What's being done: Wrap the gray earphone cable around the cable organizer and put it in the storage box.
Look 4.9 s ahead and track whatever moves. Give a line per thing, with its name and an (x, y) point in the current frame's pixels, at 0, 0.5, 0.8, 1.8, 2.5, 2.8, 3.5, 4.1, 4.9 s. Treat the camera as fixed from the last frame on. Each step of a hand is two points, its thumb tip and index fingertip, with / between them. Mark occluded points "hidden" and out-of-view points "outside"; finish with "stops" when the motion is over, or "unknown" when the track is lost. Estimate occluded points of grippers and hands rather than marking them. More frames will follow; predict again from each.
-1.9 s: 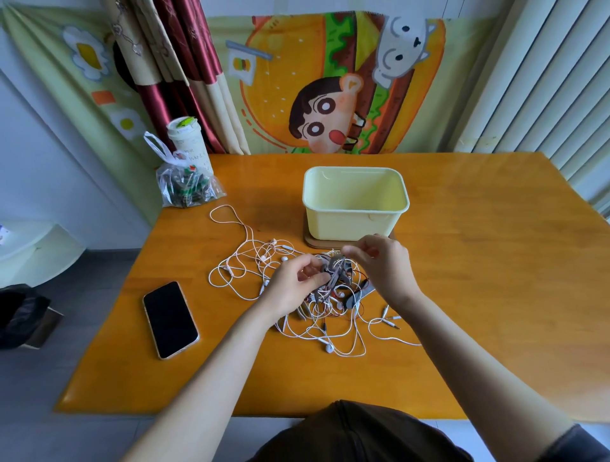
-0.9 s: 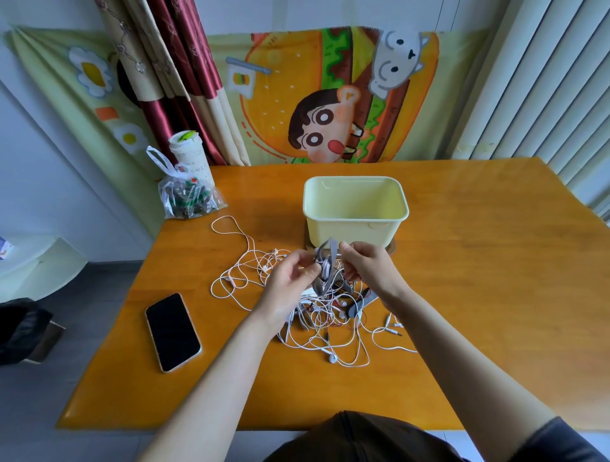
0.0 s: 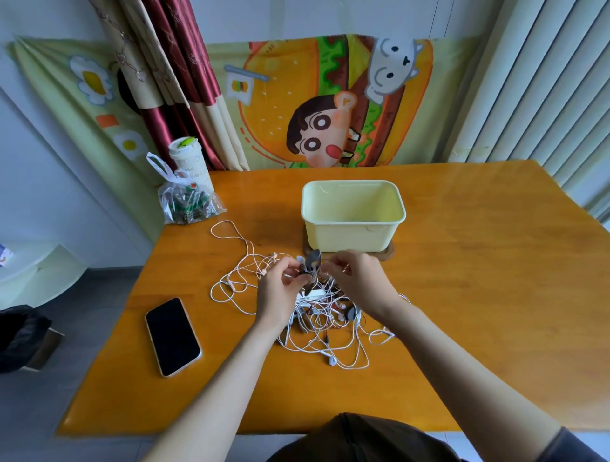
gray cable organizer with wound earphones: (312, 265) (328, 268) (312, 252) (328, 286) (316, 256) (312, 262) (330, 289) (322, 261) (316, 270)
left hand: (310, 272)/(306, 267) (327, 272)/(326, 263) (308, 257)/(310, 254) (324, 291)/(323, 284) (313, 260)/(312, 259) (309, 266)/(305, 267) (327, 293)/(327, 287) (317, 263)/(317, 262) (312, 275)/(309, 272)
right hand: (323, 263)/(328, 275) (338, 255)/(341, 275) (329, 261)/(325, 278) (338, 257)/(344, 266) (331, 274)/(330, 294) (320, 278)/(318, 287) (339, 254)/(341, 263) (333, 268)/(333, 290) (328, 273)/(329, 281)

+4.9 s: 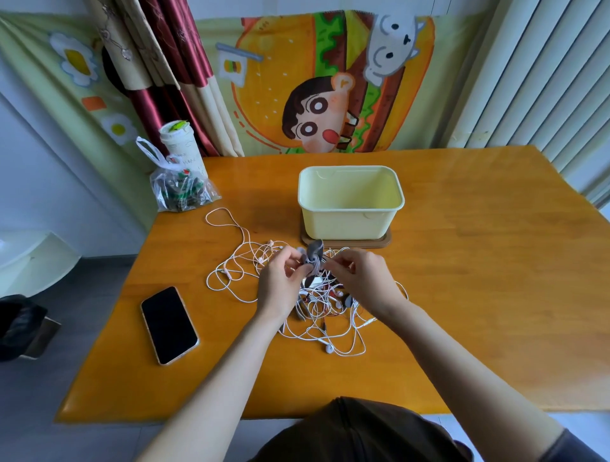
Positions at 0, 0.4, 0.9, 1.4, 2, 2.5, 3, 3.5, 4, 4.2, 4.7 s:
gray cable organizer with wound earphones: (314, 257) (334, 293) (328, 305) (330, 265) (308, 249) (326, 275) (318, 254) (305, 249) (323, 254) (330, 260) (331, 264)
left hand: (310, 262)/(306, 260) (330, 299)/(334, 289) (326, 309)/(326, 302) (325, 269)/(327, 264) (306, 250)/(302, 253) (320, 280)/(319, 272) (315, 257)/(317, 250) (302, 251)/(298, 251) (325, 261)/(318, 256) (327, 260)/(325, 251) (338, 263)/(321, 253)
right hand: (325, 260)/(327, 269) (347, 242)/(353, 247) (347, 247)/(355, 256) (342, 256)/(346, 269) (321, 276)/(317, 276) (337, 257)/(343, 263) (332, 259)/(333, 272) (320, 270)/(317, 271) (330, 252)/(327, 250) (333, 245)/(328, 243) (336, 241)/(330, 243)

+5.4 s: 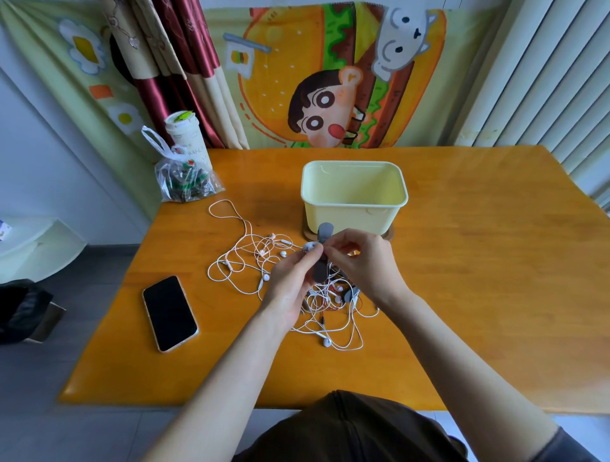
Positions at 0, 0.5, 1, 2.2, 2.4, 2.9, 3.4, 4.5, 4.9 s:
gray cable organizer with wound earphones: (322, 251) (316, 244) (314, 246) (317, 249) (316, 247) (309, 237) (313, 235) (304, 233) (304, 233)
left hand: (319, 247)/(324, 248) (312, 241)/(320, 241) (312, 245)/(316, 242) (315, 247)/(314, 241) (314, 247)/(311, 241) (306, 240)/(310, 234) (311, 237)/(317, 229) (300, 231)/(306, 227) (299, 232)/(305, 226)
right hand: (327, 248)/(324, 248) (323, 244)/(326, 235) (321, 247)/(325, 238) (322, 247)/(322, 249) (322, 245)/(322, 245) (318, 237)/(315, 239) (324, 229)/(319, 236) (323, 233)/(320, 236) (323, 237)/(322, 237)

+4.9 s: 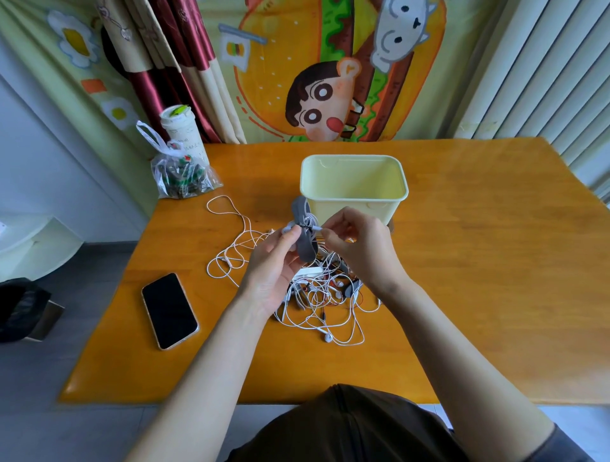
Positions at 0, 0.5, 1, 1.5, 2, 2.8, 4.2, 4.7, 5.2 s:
gray cable organizer with wound earphones: (305, 229) (309, 232) (312, 236) (316, 239) (316, 243) (317, 238) (314, 244) (311, 246) (315, 237)
left hand: (299, 228)/(306, 221) (309, 235)/(310, 225) (315, 243)/(311, 229) (316, 245)/(319, 234) (316, 248)/(320, 238) (321, 246)/(320, 231) (318, 251)/(317, 241) (317, 252)/(305, 241) (318, 241)/(318, 237)
right hand: (324, 233)/(323, 233) (320, 230)/(321, 230) (322, 238)/(324, 240) (328, 239)/(324, 235) (328, 238)/(332, 236) (329, 243)/(330, 245) (326, 245)/(326, 242) (326, 246)/(321, 246) (329, 233)/(327, 224)

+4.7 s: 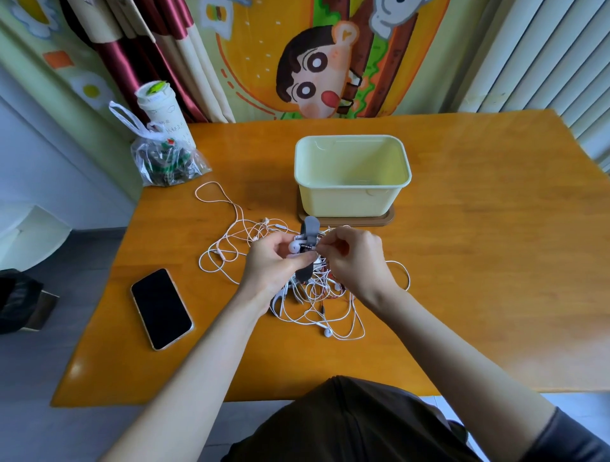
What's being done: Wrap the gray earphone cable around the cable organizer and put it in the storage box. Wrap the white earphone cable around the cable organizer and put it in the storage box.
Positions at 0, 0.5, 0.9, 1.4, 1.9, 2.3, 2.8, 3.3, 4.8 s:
gray cable organizer with wound earphones: (308, 246) (312, 236) (322, 193) (335, 159) (313, 189) (317, 185) (317, 185) (317, 185) hidden
white cable organizer: (301, 266) (301, 266) (301, 266) (301, 266) (301, 266) (301, 266) (305, 267) (299, 250) (284, 291)
white earphone cable: (328, 308) (328, 308) (328, 308) (328, 308) (328, 308) (328, 308) (328, 308) (328, 308) (348, 318)
left hand: (315, 251)/(302, 237) (316, 238)/(316, 233) (325, 198)/(325, 194) (311, 185)/(309, 180) (295, 190)/(303, 184) (294, 189)/(303, 176) (301, 274)/(300, 259) (306, 255)/(304, 250) (338, 296)/(340, 275)
right hand: (325, 244)/(318, 244) (328, 230)/(325, 220) (319, 215)/(329, 200) (336, 171)/(344, 156) (327, 187)/(325, 190) (314, 152)/(308, 152) (320, 263)/(317, 242) (311, 252)/(311, 252) (343, 294)/(340, 292)

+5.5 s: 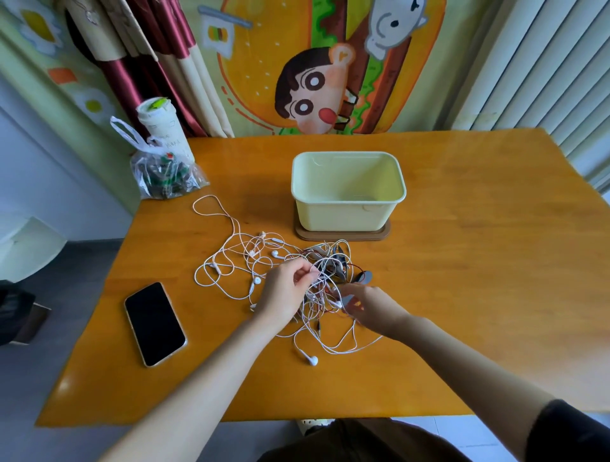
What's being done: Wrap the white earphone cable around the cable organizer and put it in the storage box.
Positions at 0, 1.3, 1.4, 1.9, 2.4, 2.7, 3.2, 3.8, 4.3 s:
white earphone cable: (329, 307) (318, 315) (318, 313) (325, 282) (311, 281) (312, 276) (320, 285) (311, 273) (324, 247)
left hand: (315, 271)/(316, 274) (313, 295)/(312, 301) (311, 291)/(311, 296) (280, 287)/(288, 305) (311, 245)/(314, 266) (305, 255)/(306, 275) (294, 273)/(296, 288) (312, 245)/(307, 250) (273, 258)/(276, 273)
right hand: (345, 306)/(335, 298) (331, 326)/(310, 291) (329, 307)/(309, 289) (400, 200)/(384, 202) (311, 259)/(306, 248) (323, 245)/(326, 251) (381, 251)/(382, 233) (310, 245)/(304, 250) (396, 228)/(386, 237)

